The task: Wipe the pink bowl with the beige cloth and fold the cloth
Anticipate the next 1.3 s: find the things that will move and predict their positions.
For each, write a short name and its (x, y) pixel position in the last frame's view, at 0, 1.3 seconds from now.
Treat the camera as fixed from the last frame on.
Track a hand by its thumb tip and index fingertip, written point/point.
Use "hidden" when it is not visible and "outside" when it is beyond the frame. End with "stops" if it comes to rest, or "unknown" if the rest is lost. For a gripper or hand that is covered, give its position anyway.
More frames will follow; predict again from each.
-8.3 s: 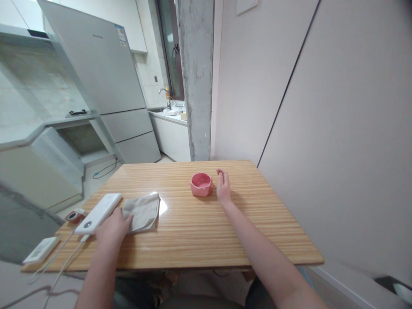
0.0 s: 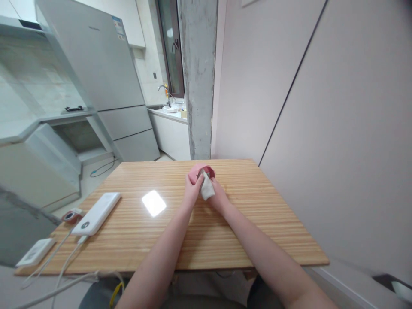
beige cloth: (207, 187) (215, 176)
right hand: (202, 188)/(198, 180) (209, 185)/(210, 182)

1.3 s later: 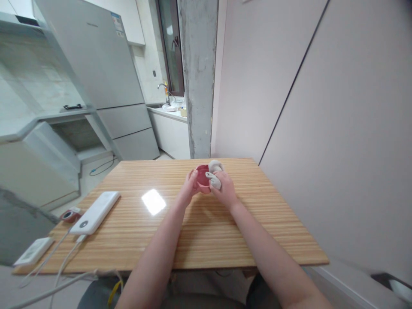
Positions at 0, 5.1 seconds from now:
left hand: (201, 172)/(200, 170) (191, 170)/(197, 168)

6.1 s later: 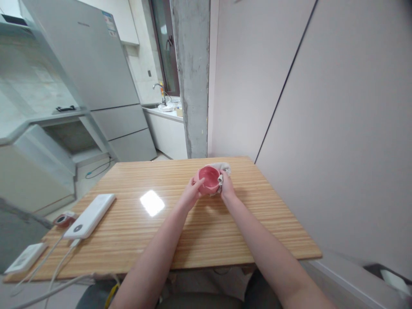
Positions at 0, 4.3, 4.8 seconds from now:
beige cloth: (220, 174) hidden (202, 194)

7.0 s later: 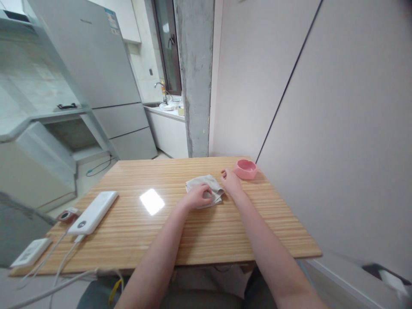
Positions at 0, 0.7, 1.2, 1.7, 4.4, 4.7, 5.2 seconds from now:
beige cloth: (205, 190) (199, 188) (200, 183) (202, 186) (200, 184) (202, 186) (248, 200)
left hand: (211, 200)/(212, 197) (190, 173)/(190, 175) (173, 176)/(170, 177) (177, 179)/(177, 181) (208, 191)/(211, 188) (202, 179)/(201, 184) (199, 182)/(199, 187)
right hand: (222, 177)/(220, 175) (208, 191)/(211, 188) (222, 174)/(222, 171) unknown

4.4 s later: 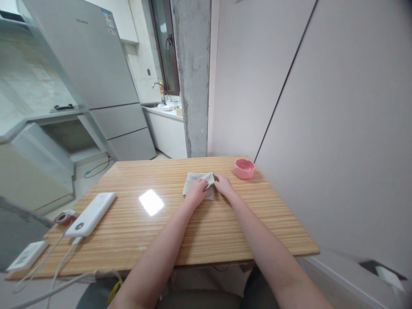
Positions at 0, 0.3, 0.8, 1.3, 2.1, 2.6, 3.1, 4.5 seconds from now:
beige cloth: (199, 184) (200, 186) (246, 199) (272, 203) stops
left hand: (207, 191)/(210, 187) (200, 178)/(200, 184) (198, 181)/(198, 187) (201, 183)/(202, 186) (200, 189)/(203, 185) unknown
right hand: (216, 180)/(211, 175) (204, 180)/(201, 176) (235, 200)/(241, 188) (209, 179)/(211, 174) (196, 180)/(195, 186) (204, 176)/(203, 173) (238, 172)/(239, 169) (242, 187)/(240, 183)

